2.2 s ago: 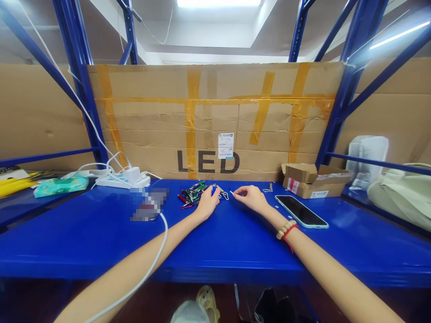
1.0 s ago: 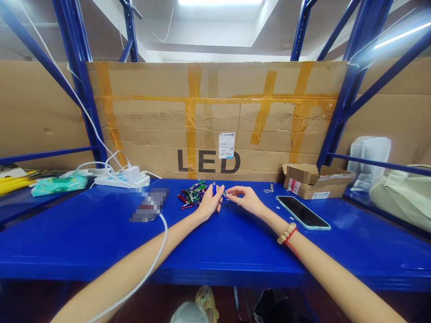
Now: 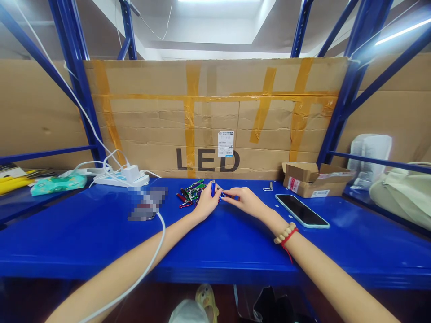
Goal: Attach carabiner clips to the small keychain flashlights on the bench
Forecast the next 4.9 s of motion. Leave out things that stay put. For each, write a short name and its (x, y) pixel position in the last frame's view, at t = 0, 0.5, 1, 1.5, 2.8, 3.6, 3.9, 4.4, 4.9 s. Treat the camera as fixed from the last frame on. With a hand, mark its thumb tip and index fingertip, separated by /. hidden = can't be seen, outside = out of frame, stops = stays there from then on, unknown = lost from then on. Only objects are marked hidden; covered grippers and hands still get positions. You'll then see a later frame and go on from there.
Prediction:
blue keychain flashlight: (213, 189) (215, 191) (216, 191) (212, 189) (216, 192) (217, 194) (219, 197) (236, 188) (244, 192)
left hand: (222, 188)/(215, 192) (222, 189)/(217, 193) (222, 189)/(220, 191) (219, 188)/(214, 193) (226, 191)/(218, 196) (222, 196)/(219, 203) (222, 199)/(220, 202) (217, 196)/(216, 197) (211, 186)/(210, 186)
right hand: (224, 198)/(220, 196) (223, 201)/(229, 209) (223, 197)/(231, 207) (226, 188)/(229, 199) (225, 195)/(229, 203) (225, 197)/(222, 194) (223, 196)/(219, 192) (241, 179)/(238, 177) (246, 179)/(243, 177)

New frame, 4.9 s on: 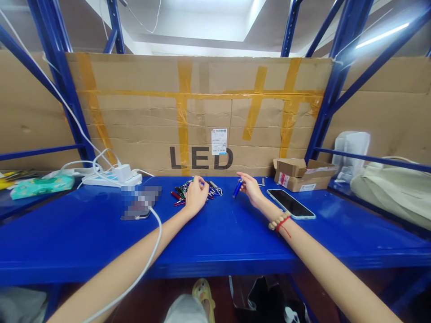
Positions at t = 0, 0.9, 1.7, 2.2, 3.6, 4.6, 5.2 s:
blue keychain flashlight: (237, 188) (219, 192) (215, 192) stops
left hand: (205, 184)/(205, 184) (214, 182)/(214, 195) (203, 177)/(206, 185) (205, 179)/(208, 187) stops
right hand: (240, 176)/(237, 173) (220, 189)/(214, 189) (217, 194)/(211, 189) stops

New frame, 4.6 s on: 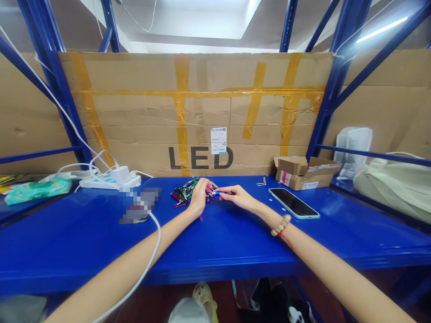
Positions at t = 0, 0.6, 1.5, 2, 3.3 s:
right hand: (218, 195)/(212, 191) (217, 196)/(210, 192) (218, 192)/(211, 193) (217, 192)/(211, 192) (260, 177)/(263, 178)

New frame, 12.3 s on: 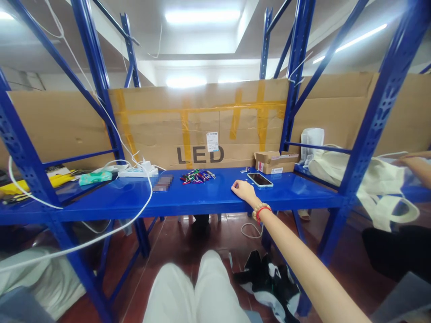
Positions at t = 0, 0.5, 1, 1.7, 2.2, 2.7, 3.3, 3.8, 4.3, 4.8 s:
silver keychain flashlight: hidden hidden hidden (209, 172) (211, 173) (202, 168) (203, 169) stops
right hand: (234, 187)/(234, 189) (226, 187)/(226, 187) (220, 177)/(219, 176) (211, 171)/(214, 172) (213, 174)/(214, 176) (206, 168)/(205, 168) (202, 171)/(201, 174) stops

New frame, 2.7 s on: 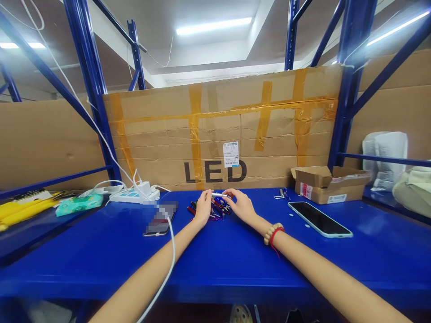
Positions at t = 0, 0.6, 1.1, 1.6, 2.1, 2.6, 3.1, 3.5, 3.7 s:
left hand: (211, 189)/(215, 193) (218, 194)/(221, 198) (207, 194)/(212, 197) stops
right hand: (224, 196)/(223, 194) (219, 200)/(217, 204) (220, 202)/(216, 203) (220, 203)/(216, 203) (220, 201)/(216, 202) (221, 200)/(216, 199) (221, 201)/(216, 201) stops

